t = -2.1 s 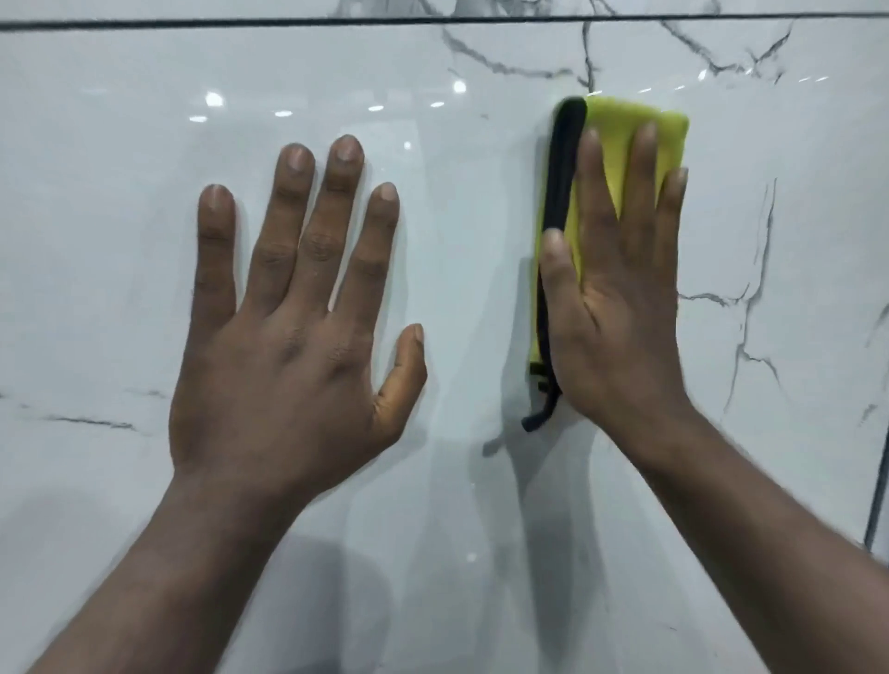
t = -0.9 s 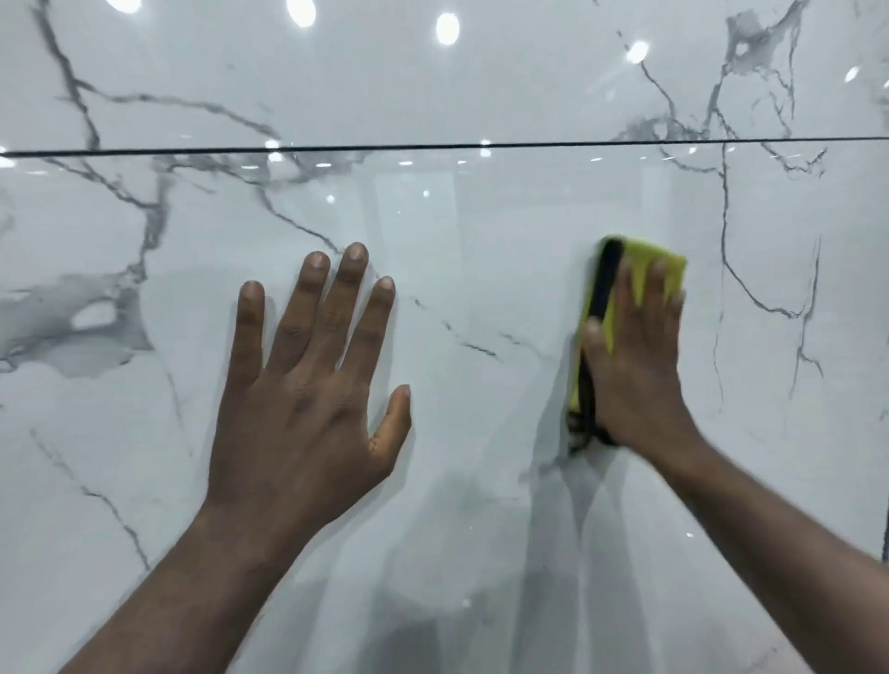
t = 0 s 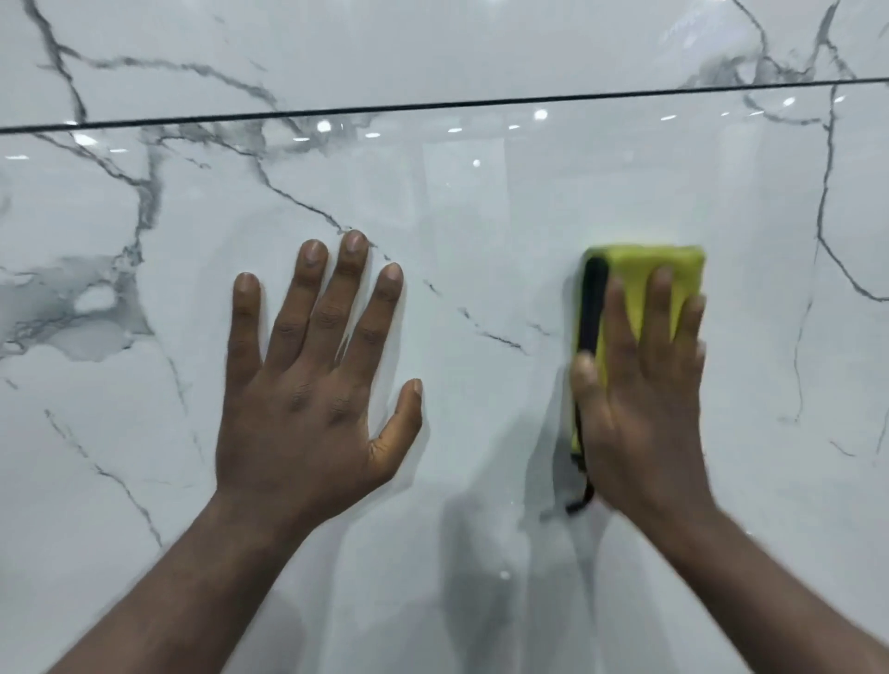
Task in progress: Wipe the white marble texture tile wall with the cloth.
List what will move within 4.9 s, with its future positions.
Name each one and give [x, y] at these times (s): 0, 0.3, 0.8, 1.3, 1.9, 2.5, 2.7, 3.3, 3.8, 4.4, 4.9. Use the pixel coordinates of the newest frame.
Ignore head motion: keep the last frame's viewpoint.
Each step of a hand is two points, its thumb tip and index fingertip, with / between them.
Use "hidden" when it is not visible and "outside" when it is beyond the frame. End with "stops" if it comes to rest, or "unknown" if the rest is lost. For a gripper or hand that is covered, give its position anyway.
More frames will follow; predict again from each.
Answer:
yellow cloth with black trim: [636, 350] [504, 329] [298, 410] [120, 358] outside outside outside outside outside outside outside
left hand: [402, 373]/[374, 267] [376, 378]/[346, 274] [34, 483]/outside outside outside outside outside outside outside outside outside
right hand: [585, 348]/[622, 271] [460, 369]/[470, 278] [262, 414]/[270, 311] [69, 372]/[78, 260] outside outside outside outside outside outside outside

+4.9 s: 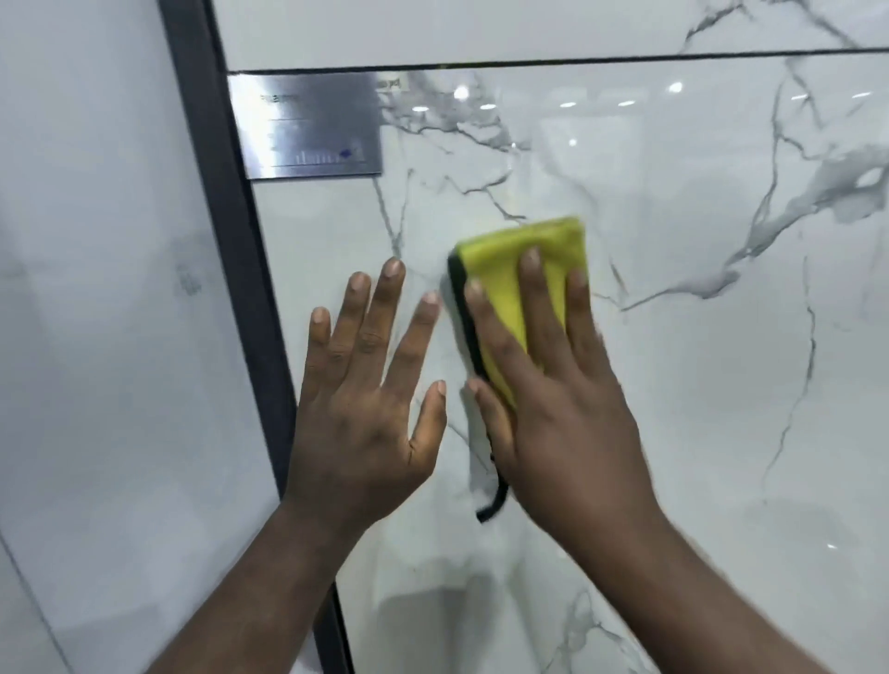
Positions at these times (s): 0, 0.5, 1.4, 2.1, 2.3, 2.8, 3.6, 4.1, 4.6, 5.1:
yellow cloth with black trim: [532, 338] [732, 351] outside outside outside outside outside outside outside outside
left hand: [430, 375]/[418, 292] [622, 342]/[626, 235] [811, 316]/[811, 220] [824, 322]/[802, 231] [878, 315]/[861, 237] outside outside outside outside outside
right hand: [481, 380]/[492, 288] [686, 389]/[732, 278] [885, 379]/outside outside outside outside outside outside outside outside

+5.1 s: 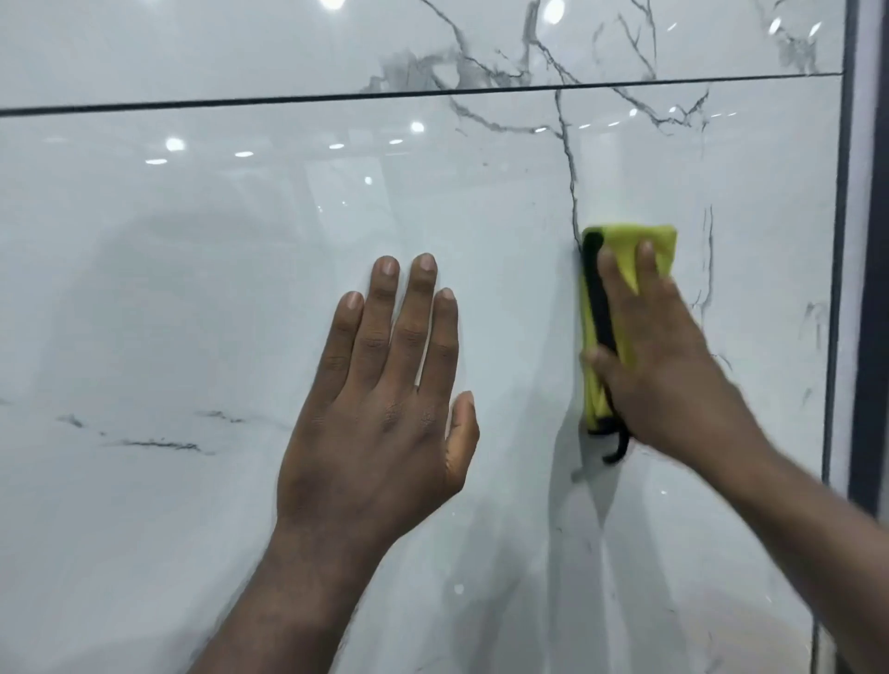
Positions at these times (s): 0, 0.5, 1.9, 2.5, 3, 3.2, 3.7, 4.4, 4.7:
yellow cloth with black trim: [625, 322] [643, 302] [762, 235] [734, 316] [786, 276] [847, 218] [832, 200] [838, 270] [846, 229]
left hand: [447, 380]/[423, 280] [462, 380]/[425, 284] [632, 320]/[623, 240] [630, 322]/[621, 243] [711, 280]/[701, 217] [733, 257]/[726, 196] [745, 254]/[743, 188] stops
right hand: [584, 337]/[599, 234] [610, 323]/[618, 217] [723, 260]/[748, 169] [711, 353]/[719, 274] [772, 304]/[787, 229] [807, 236]/[838, 154] [802, 230]/[830, 153] [803, 270]/[813, 224] [835, 231]/[869, 188]

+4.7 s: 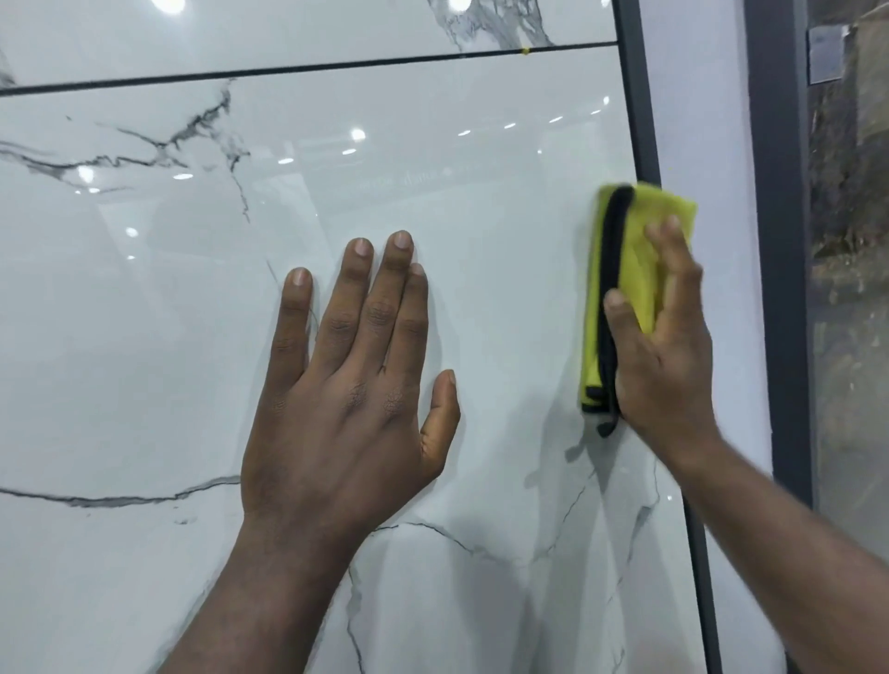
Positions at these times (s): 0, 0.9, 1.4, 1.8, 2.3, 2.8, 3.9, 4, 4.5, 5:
yellow cloth with black trim: [635, 292] [656, 289] [665, 343] [632, 277] [647, 324] [591, 360] [394, 345] [458, 318] [483, 338] [451, 399]
left hand: [427, 360]/[391, 259] [429, 362]/[391, 260] [432, 361]/[392, 259] [428, 362]/[388, 265] [426, 364]/[388, 265] [394, 387]/[354, 277] [229, 447]/[169, 312] [231, 445]/[166, 312] [240, 442]/[182, 313] [223, 458]/[173, 327]
right hand: [621, 295]/[659, 225] [618, 338]/[630, 268] [624, 380]/[643, 297] [611, 323]/[623, 230] [603, 376]/[633, 284] [548, 394]/[573, 287] [381, 364]/[399, 273] [435, 334]/[462, 250] [433, 382]/[464, 295] [394, 424]/[439, 330]

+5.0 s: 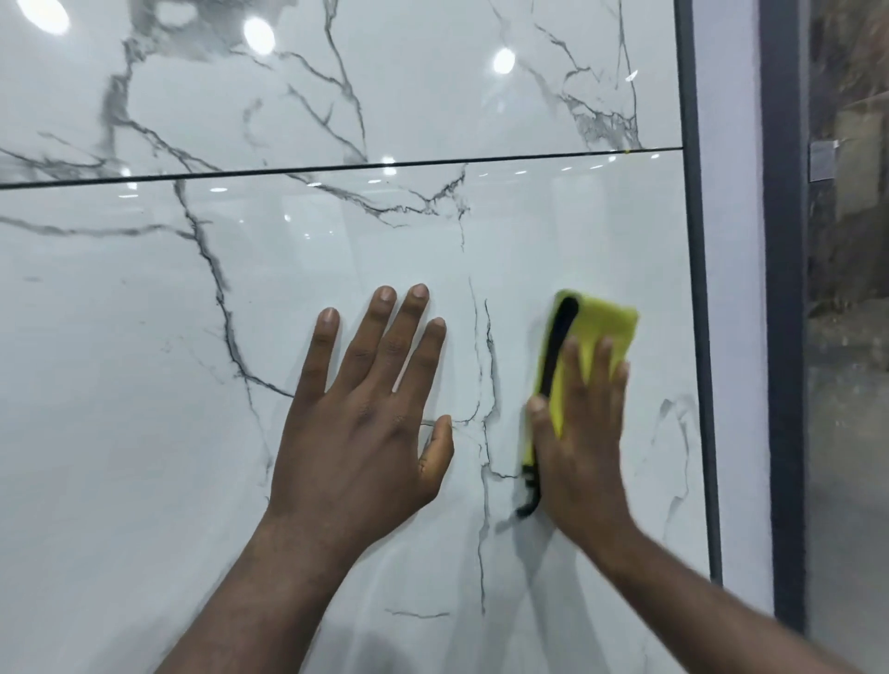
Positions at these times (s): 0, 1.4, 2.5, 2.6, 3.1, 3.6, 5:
yellow cloth with black trim: [576, 384] [405, 423] [319, 431] [276, 530] [95, 596] [148, 514] outside
left hand: [432, 406]/[419, 316] [234, 461]/[203, 353] outside outside outside outside outside
right hand: [533, 399]/[568, 336] [366, 468]/[381, 389] [282, 452]/[322, 367] [234, 525]/[290, 432] [81, 613]/[80, 467] [127, 585]/[99, 463] outside

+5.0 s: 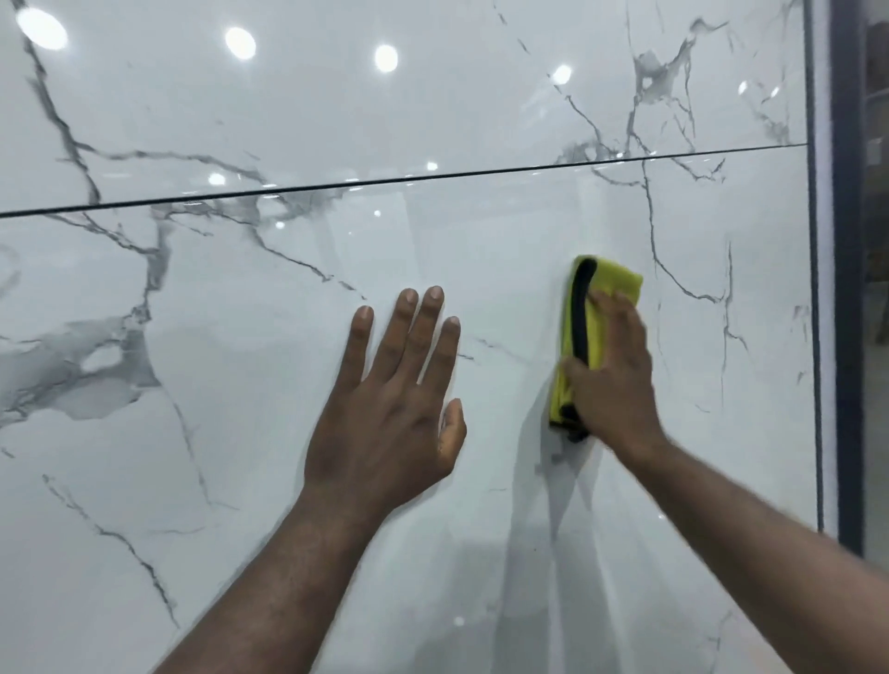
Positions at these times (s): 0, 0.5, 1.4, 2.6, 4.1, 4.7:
yellow cloth with black trim: [593, 345] [569, 370] [527, 360] [441, 431] [318, 418] [38, 605]
left hand: [443, 393]/[439, 311] [443, 393]/[435, 313] [424, 403]/[411, 316] [295, 451]/[272, 358] [111, 530]/[74, 408] outside
right hand: [569, 361]/[590, 289] [527, 390]/[539, 321] [494, 385]/[511, 309] [403, 461]/[417, 379] [307, 443]/[313, 351] [15, 640]/outside

